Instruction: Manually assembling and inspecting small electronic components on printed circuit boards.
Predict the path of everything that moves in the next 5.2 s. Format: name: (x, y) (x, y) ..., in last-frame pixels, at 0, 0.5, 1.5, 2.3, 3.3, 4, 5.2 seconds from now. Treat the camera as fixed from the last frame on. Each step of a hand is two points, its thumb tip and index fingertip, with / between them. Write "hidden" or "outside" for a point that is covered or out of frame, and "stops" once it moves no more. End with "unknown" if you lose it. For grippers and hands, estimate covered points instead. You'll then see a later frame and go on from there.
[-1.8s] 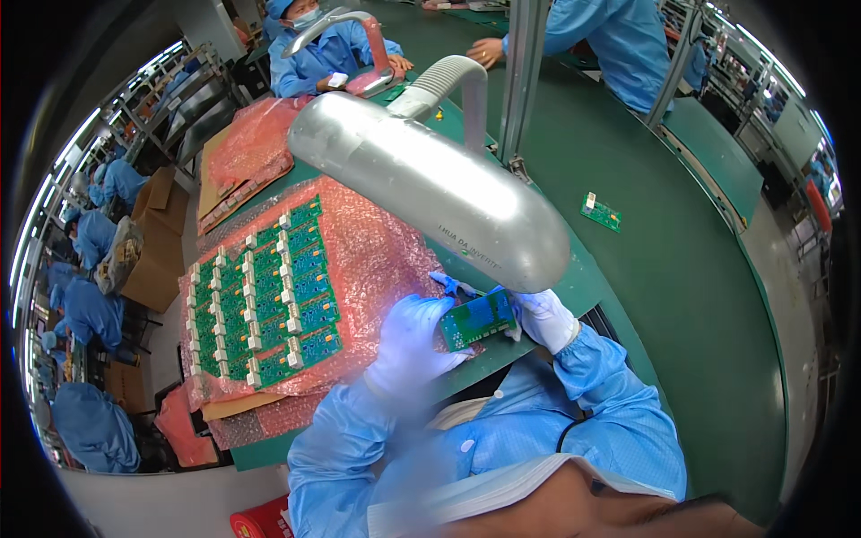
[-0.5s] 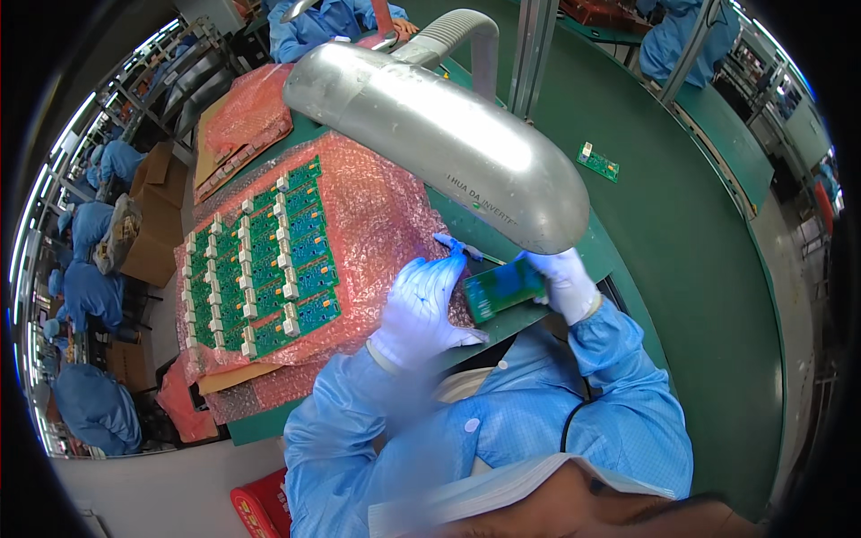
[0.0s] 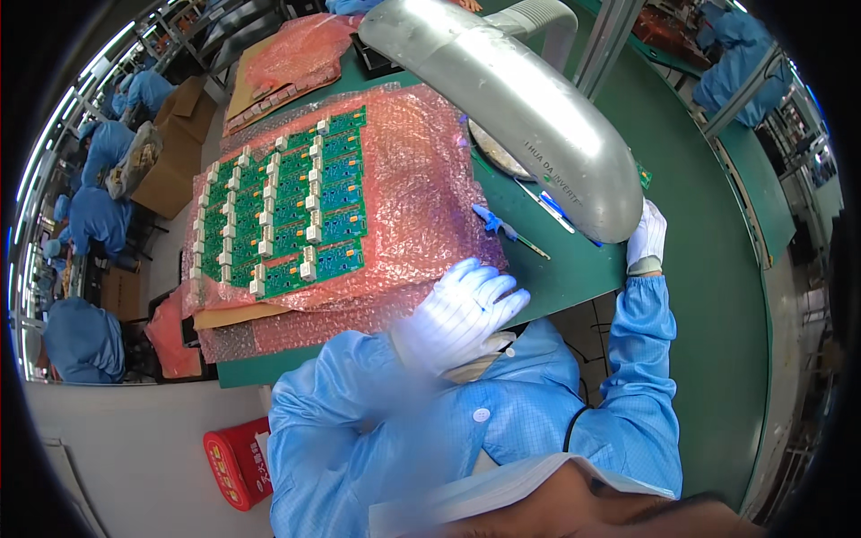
green circuit board with white connectors: hidden hidden (787, 374) (770, 392) (760, 377) stops
green circuit board with white connectors: (278, 278) (278, 278) (278, 278) (278, 278) (278, 278) (278, 278) (289, 263)
left hand: (506, 339)/(523, 296) (498, 350)/(513, 311) (491, 334)/(502, 301) (506, 299)/(533, 270) (534, 296)/(566, 274) (522, 337)/(541, 311) (306, 274)/(297, 256)
right hand: (639, 193)/(631, 197) (633, 209)/(627, 212) (772, 380)/(772, 381) (743, 404)/(748, 405) (746, 415)/(753, 412) (723, 287)/(729, 269) (562, 215)/(567, 216)

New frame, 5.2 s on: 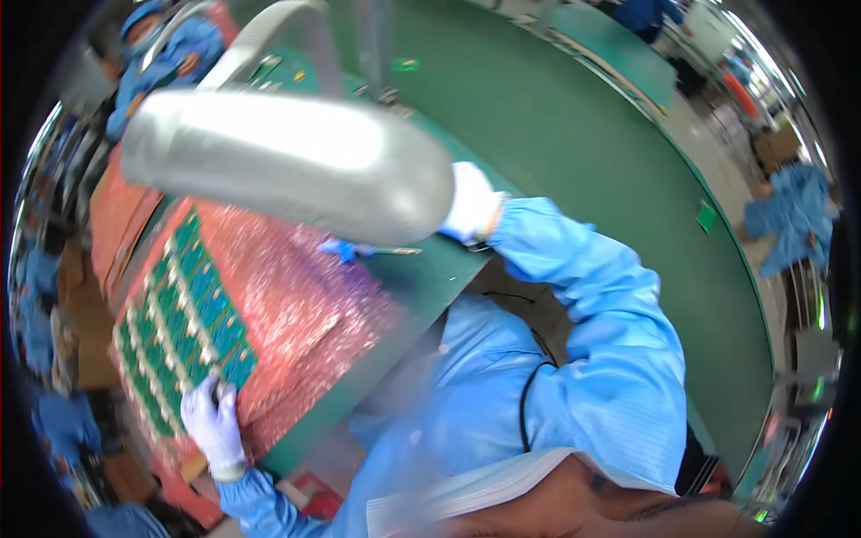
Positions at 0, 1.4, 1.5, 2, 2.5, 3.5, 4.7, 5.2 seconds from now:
green circuit board with white connectors: (213, 389) (290, 343) (280, 332) (250, 301) (249, 306) (286, 320) (304, 319) (304, 319)
green circuit board with white connectors: (238, 366) (287, 266) (276, 252) (282, 239) (280, 259) (295, 249) (253, 277) (248, 278)
blue pen: hidden hidden hidden (336, 174) (338, 184) (343, 206) hidden (375, 203)
left hand: (228, 392)/(213, 381) (237, 275)/(290, 260) (213, 290)/(273, 266) (229, 310)/(247, 285) (256, 310)/(240, 293) (306, 319)/(283, 294) (248, 298)/(258, 282) (245, 306)/(254, 289)
right hand: (412, 199)/(420, 195) (278, 175)/(269, 174) (356, 204)/(342, 212) (345, 158)/(337, 153) (321, 200)/(320, 213) (320, 196)/(316, 210) (365, 184)/(357, 194) (338, 196)/(331, 218)

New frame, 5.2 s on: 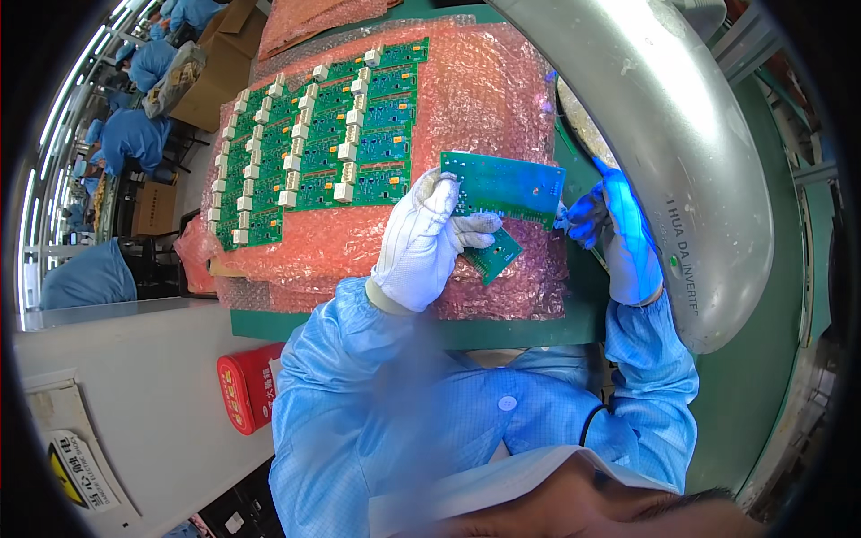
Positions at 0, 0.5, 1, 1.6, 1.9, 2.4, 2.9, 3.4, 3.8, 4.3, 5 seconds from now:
green circuit board with white connectors: (503, 187) (509, 190) (515, 200) (522, 212) (509, 209) (516, 216) (514, 223) (521, 236) (516, 205) (515, 204) (495, 169)
blue pen: (632, 215) (641, 229) (636, 232) (631, 218) (624, 207) (608, 267) (642, 221) (620, 211) (623, 220) (620, 221) (643, 235)
left hand: (441, 186)/(457, 174) (448, 185)/(465, 166) (465, 223)/(468, 161) (495, 250)/(485, 187) (501, 243)/(484, 179) (509, 246)/(495, 192) (504, 262)/(484, 200) (511, 279)/(480, 209) (488, 227)/(460, 154) (479, 223)/(453, 150) (470, 216)/(442, 146)
right hand: (619, 182)/(586, 185) (617, 179)/(602, 166) (619, 202)/(605, 175) (601, 203)/(592, 175) (635, 195)/(616, 170) (602, 258)/(583, 248) (617, 188)/(596, 170) (591, 202)/(582, 171) (590, 211)/(590, 176) (583, 216)/(586, 179) (623, 203)/(632, 170)

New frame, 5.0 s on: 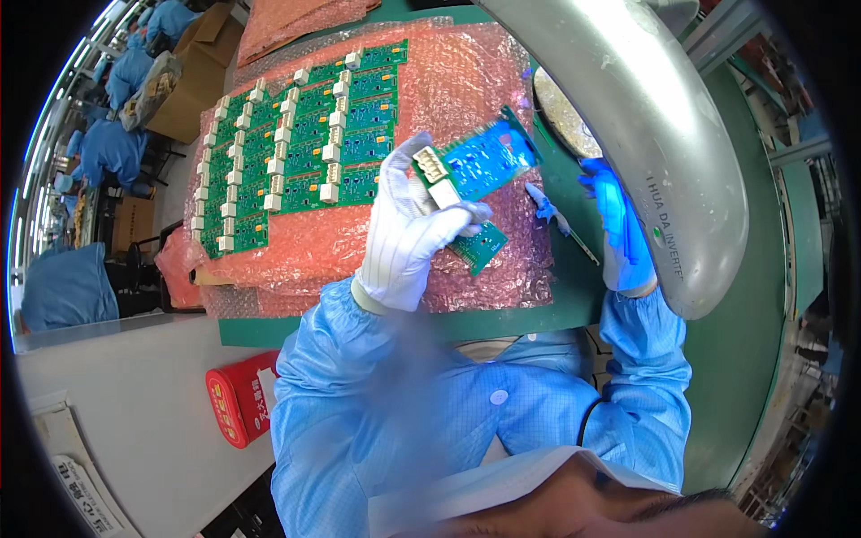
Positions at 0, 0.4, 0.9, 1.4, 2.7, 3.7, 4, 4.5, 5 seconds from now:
green circuit board with white connectors: (478, 163) (472, 170) (440, 180) (432, 183) (437, 192) (507, 235) (523, 246) stops
thin cleaning tool with cloth-wrapped tip: (558, 221) (558, 221) (562, 154) outside (487, 5) (575, 248) (564, 245) (558, 243) (559, 239)
left hand: (457, 208)/(425, 144) (483, 230)/(416, 156) (470, 217)/(388, 158) (416, 196)/(388, 153) (466, 210)/(430, 162) unknown
right hand: (601, 190)/(608, 159) (615, 193)/(612, 160) (581, 169)/(586, 172) outside (548, 39)/(545, 33) (579, 260)/(566, 230) (580, 258)/(561, 233) (578, 259)/(557, 230) (580, 257)/(562, 226)

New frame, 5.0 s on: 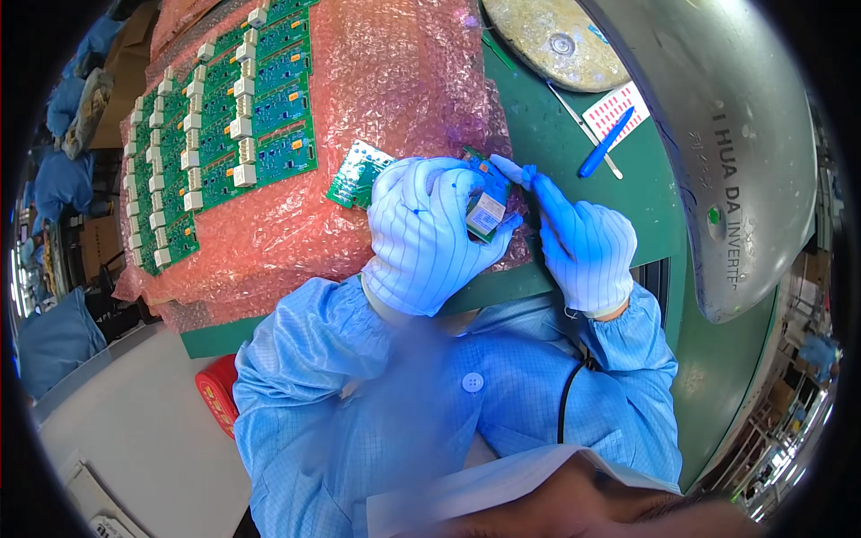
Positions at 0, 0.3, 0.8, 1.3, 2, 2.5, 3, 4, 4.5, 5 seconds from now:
green circuit board with white connectors: (486, 196) (486, 195) (486, 194) (485, 193) (432, 144) (415, 138) (413, 138) (421, 140) (415, 140) (401, 142)
thin cleaning tool with cloth-wrapped tip: (534, 191) (531, 188) (535, 190) (553, 195) (604, 138) (547, 135) (523, 146) (550, 131) (531, 132) (536, 133)
left hand: (499, 220)/(479, 177) (500, 219)/(480, 175) (500, 218)/(477, 174) (497, 219)/(476, 177) (388, 156)/(363, 92) (340, 108)/(386, 89) (348, 109)/(392, 99) (363, 111)/(393, 112) (341, 120)/(371, 99) (351, 148)/(325, 81)
right hand: (562, 205)/(536, 168) (561, 200)/(532, 157) (563, 207)/(539, 172) (575, 207)/(545, 169) (608, 158)/(586, 106) (594, 165)/(575, 114) (575, 167)/(556, 132) (608, 156)/(593, 106) (607, 147)/(573, 107) (580, 156)/(565, 116)

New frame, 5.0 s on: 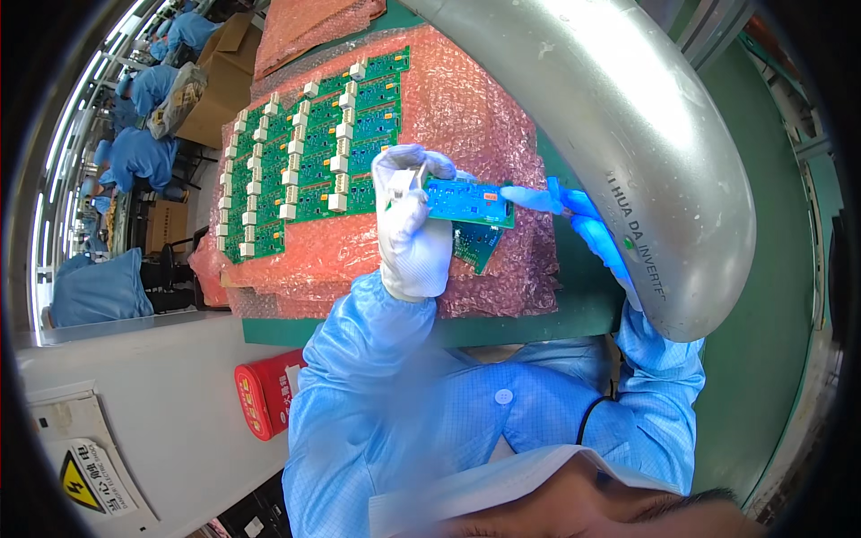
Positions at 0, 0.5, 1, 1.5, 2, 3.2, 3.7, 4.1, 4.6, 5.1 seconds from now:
green circuit board with white connectors: (460, 200) (459, 224) (541, 259) (537, 257) (537, 256) (530, 251) (531, 253) (506, 221) (482, 208) (446, 235)
thin cleaning tool with cloth-wrapped tip: (558, 202) (565, 198) (602, 230) (593, 268) (574, 252) (582, 255) (586, 235) (603, 204) (555, 143) (548, 182)
left hand: (425, 199)/(412, 147) (474, 237)/(408, 199) (559, 275)/(541, 233) (550, 283)/(532, 237) (547, 276)/(531, 236) (545, 271)/(521, 234) (543, 264)/(524, 230) (539, 263)/(454, 166) (502, 247)/(474, 160) (507, 269)/(423, 200)
right hand: (590, 221)/(582, 189) (584, 219)/(575, 187) (613, 256)/(603, 215) (605, 292)/(588, 253) (589, 283)/(579, 249) (595, 274)/(573, 226) (607, 249)/(605, 215) (609, 228)/(616, 210) (573, 161)/(554, 150) (562, 194)/(530, 140)

